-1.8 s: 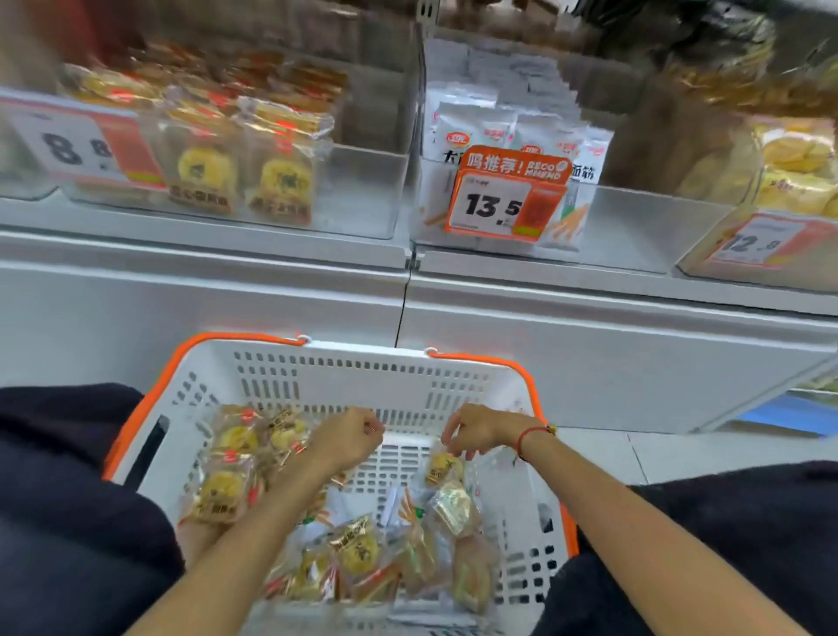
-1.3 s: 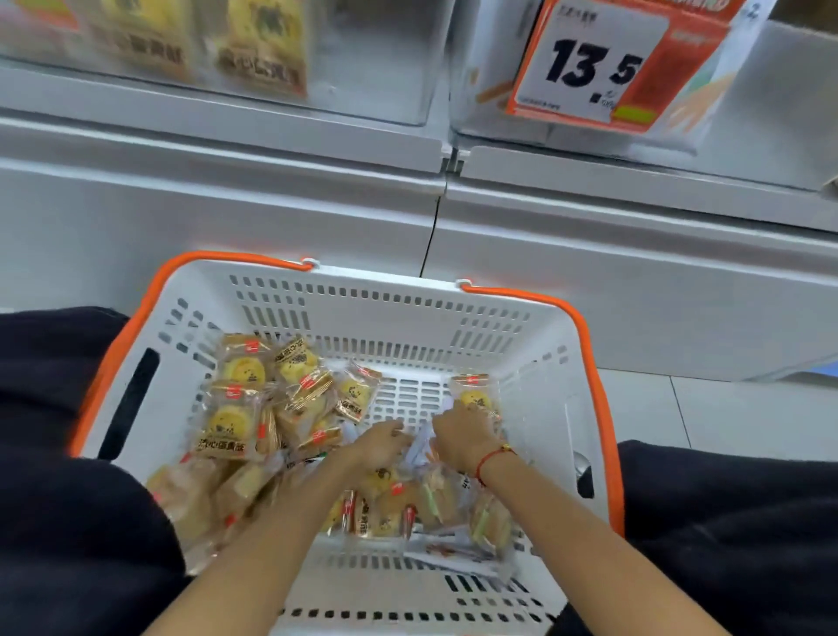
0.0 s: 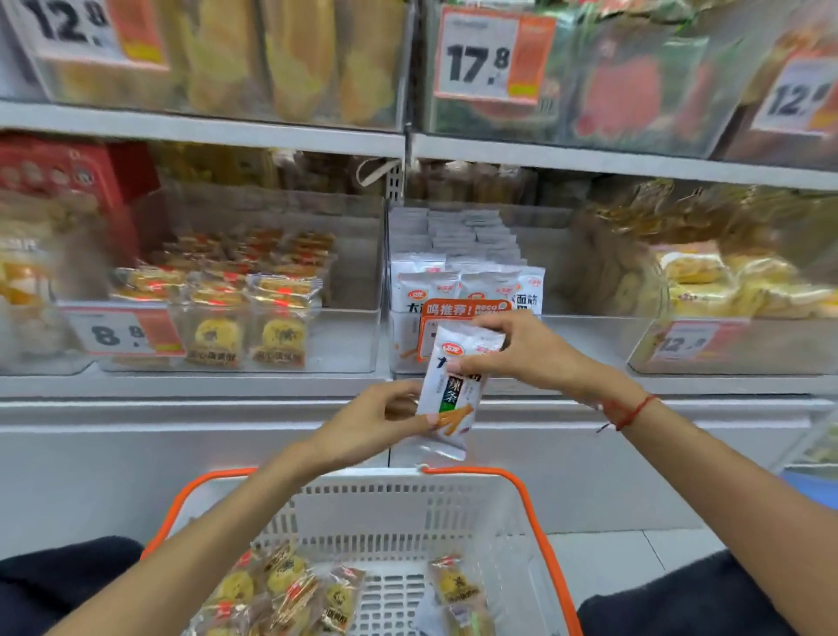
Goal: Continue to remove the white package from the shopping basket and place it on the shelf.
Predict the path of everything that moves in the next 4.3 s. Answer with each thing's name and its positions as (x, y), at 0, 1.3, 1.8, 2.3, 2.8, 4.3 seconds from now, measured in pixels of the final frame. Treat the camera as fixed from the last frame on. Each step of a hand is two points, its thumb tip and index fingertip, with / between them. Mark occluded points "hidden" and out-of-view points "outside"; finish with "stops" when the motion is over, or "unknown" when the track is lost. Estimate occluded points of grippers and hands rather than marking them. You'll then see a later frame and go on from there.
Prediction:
white snack packet: (454, 387) (530, 318) (530, 316) (540, 323) stops
left hand: (437, 419)/(444, 405) (511, 272)/(508, 268) (526, 274)/(532, 242) (464, 362)/(472, 347) (366, 563)/(374, 561) (438, 448)/(428, 436)
right hand: (448, 367)/(449, 352) (543, 327)/(552, 327) (546, 302)/(548, 291) (499, 378)/(495, 376) (438, 559)/(436, 567) (443, 395)/(443, 404)

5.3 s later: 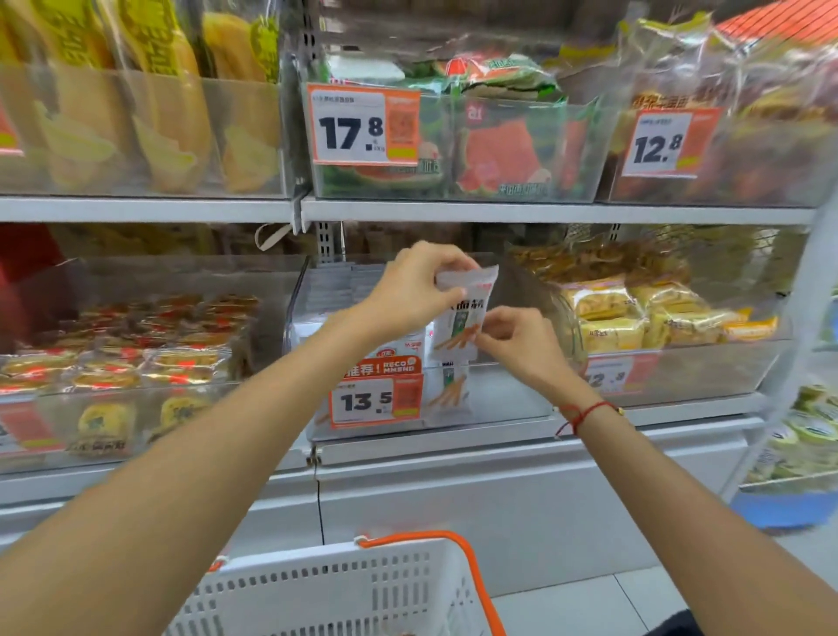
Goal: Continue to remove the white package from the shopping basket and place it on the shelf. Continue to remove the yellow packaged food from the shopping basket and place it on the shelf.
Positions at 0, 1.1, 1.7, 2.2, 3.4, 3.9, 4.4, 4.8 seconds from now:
white snack packet: (452, 388) (443, 378) (443, 372) (444, 363) stops
white snack packet: (461, 312) (441, 334) (441, 322) hidden hidden hidden hidden hidden
yellow pastry in clear wrapper: hidden hidden hidden hidden outside (241, 511) (167, 373) (98, 327)
left hand: (463, 290)/(475, 272) (435, 319)/(444, 315) (427, 303)/(446, 287) (320, 474)/(330, 465) outside (226, 517)/(240, 516) (104, 336)/(143, 354) (81, 340)/(77, 334)
right hand: (466, 333)/(465, 329) (444, 364)/(450, 356) (459, 337)/(465, 329) (386, 492)/(384, 493) outside (284, 470)/(243, 457) (182, 379)/(227, 327) (99, 306)/(184, 291)

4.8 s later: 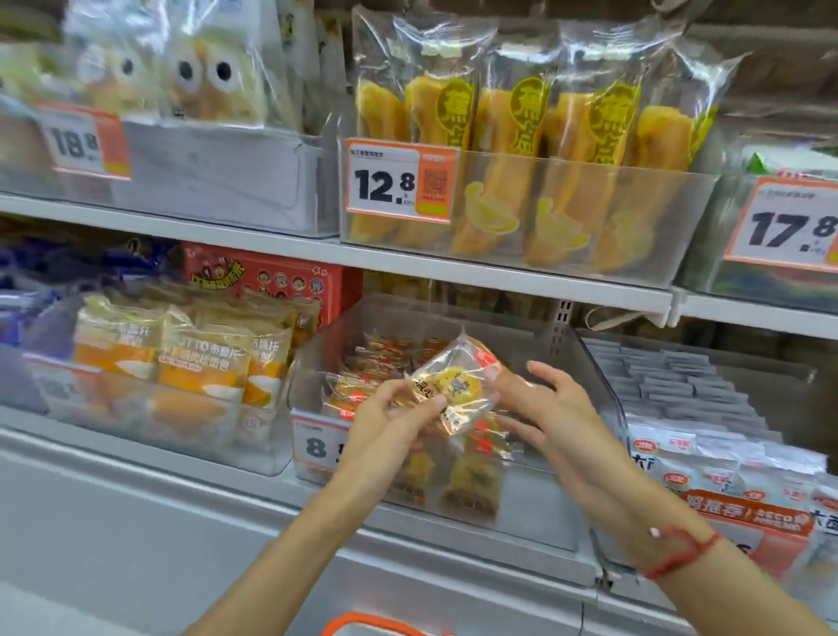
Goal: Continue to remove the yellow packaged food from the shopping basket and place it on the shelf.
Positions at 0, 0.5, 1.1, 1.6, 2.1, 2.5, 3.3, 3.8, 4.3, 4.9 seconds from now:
yellow pastry in clear wrapper: (456, 383) (412, 335) (389, 322) stops
yellow pastry in clear wrapper: outside outside outside outside outside outside outside outside (557, 440) (526, 353)
left hand: (445, 394)/(433, 384) (373, 365)/(380, 360) (361, 376)/(365, 393) (363, 375)/(373, 378) (434, 465)/(438, 466) outside outside outside (488, 436)/(522, 396) (482, 411)/(489, 393)
right hand: (481, 370)/(512, 358) (417, 334)/(420, 334) (396, 315)/(406, 316) (402, 339)/(401, 336) (479, 468)/(475, 469) outside outside outside/(505, 618) (581, 459)/(570, 403) (535, 348)/(523, 324)

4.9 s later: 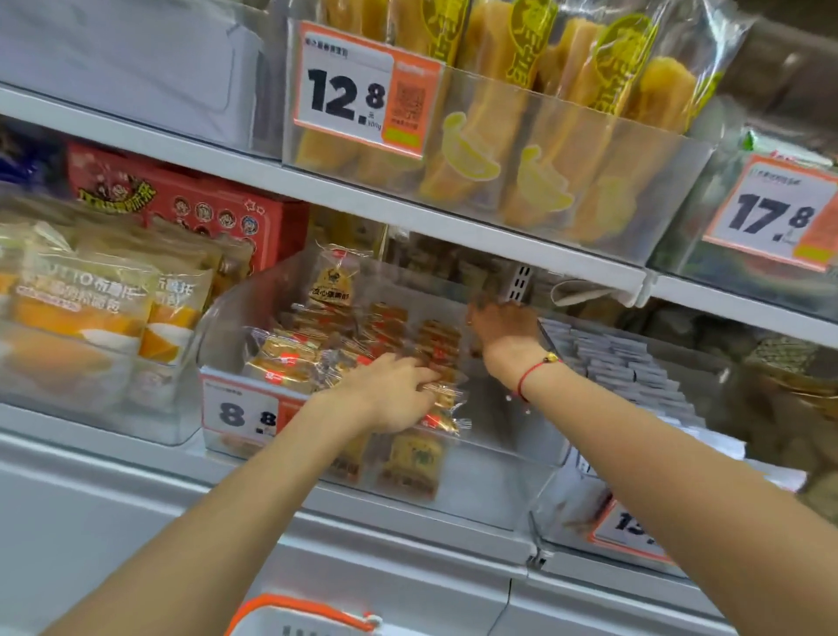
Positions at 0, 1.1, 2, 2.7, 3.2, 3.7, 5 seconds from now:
yellow pastry in clear wrapper: (479, 328) (472, 367) (478, 364) (478, 364) (478, 364) (478, 364) hidden
yellow pastry in clear wrapper: outside outside outside outside outside (493, 598) (483, 380)
left hand: (433, 384)/(440, 365) (440, 367)/(444, 350) outside outside outside (481, 586)/(494, 552) (454, 374)/(448, 364)
right hand: (492, 321)/(482, 296) (491, 384)/(473, 370) outside outside outside (507, 588)/(507, 536) (478, 342)/(484, 336)

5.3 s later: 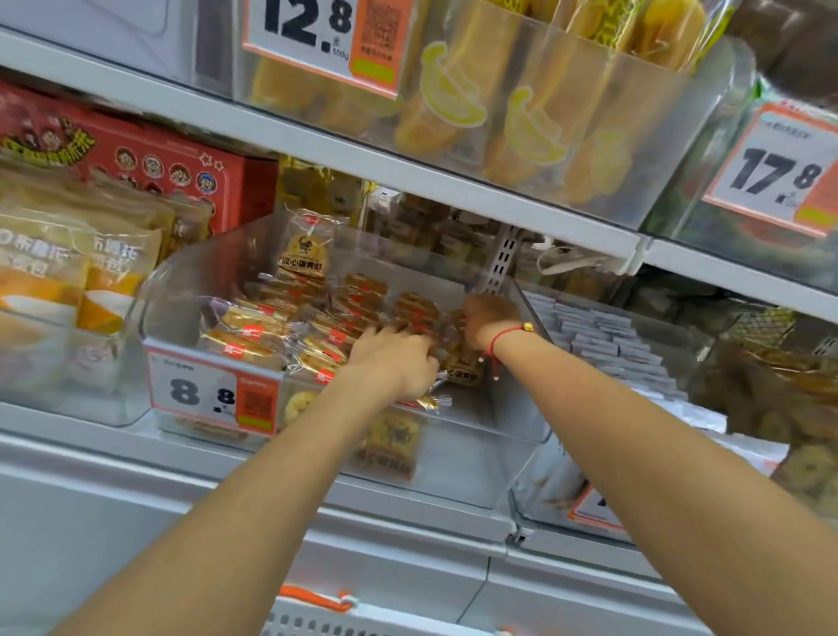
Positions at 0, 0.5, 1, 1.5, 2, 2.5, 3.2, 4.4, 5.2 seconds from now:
yellow pastry in clear wrapper: outside outside outside outside outside outside (483, 498) (467, 359) (459, 360)
left hand: (433, 349)/(433, 340) (435, 351)/(428, 347) (447, 369)/(452, 358) outside outside outside (490, 462)/(469, 466) (419, 372)/(419, 379) (418, 370)/(420, 373)
right hand: (471, 322)/(474, 312) (474, 335)/(467, 329) (477, 393)/(469, 389) outside outside outside (503, 458)/(500, 448) (479, 322)/(466, 317) (463, 341)/(460, 331)

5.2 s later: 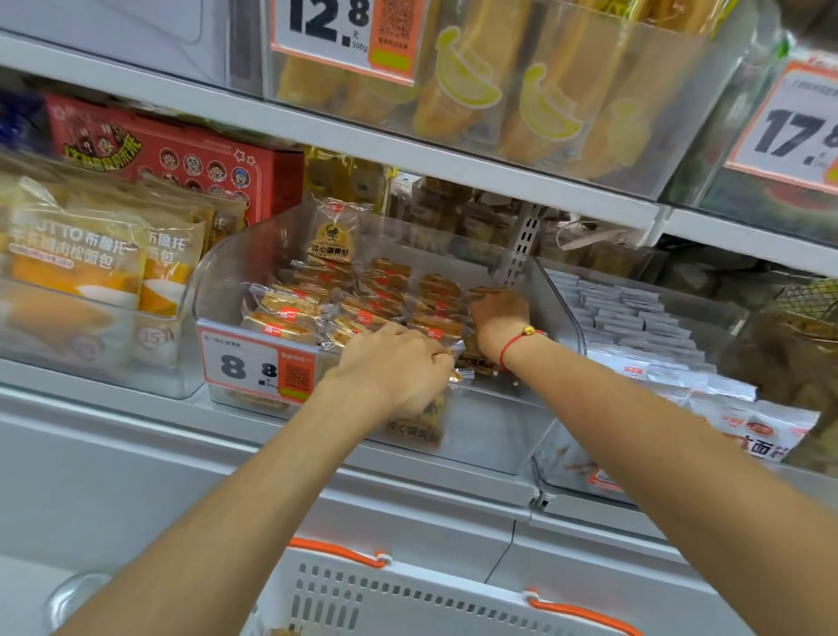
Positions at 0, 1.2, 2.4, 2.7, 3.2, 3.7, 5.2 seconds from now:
yellow pastry in clear wrapper: outside outside outside outside (571, 438) (497, 331) (491, 353)
left hand: (441, 345)/(444, 349) (393, 477)/(394, 472) outside/(369, 622) outside/(406, 634) (488, 365)/(467, 399) (435, 348)/(422, 361) (436, 345)/(438, 348)
right hand: (486, 320)/(483, 310) (438, 501)/(443, 500) outside outside/(426, 574) (528, 428)/(532, 368) (514, 300)/(496, 276) (501, 327)/(493, 323)

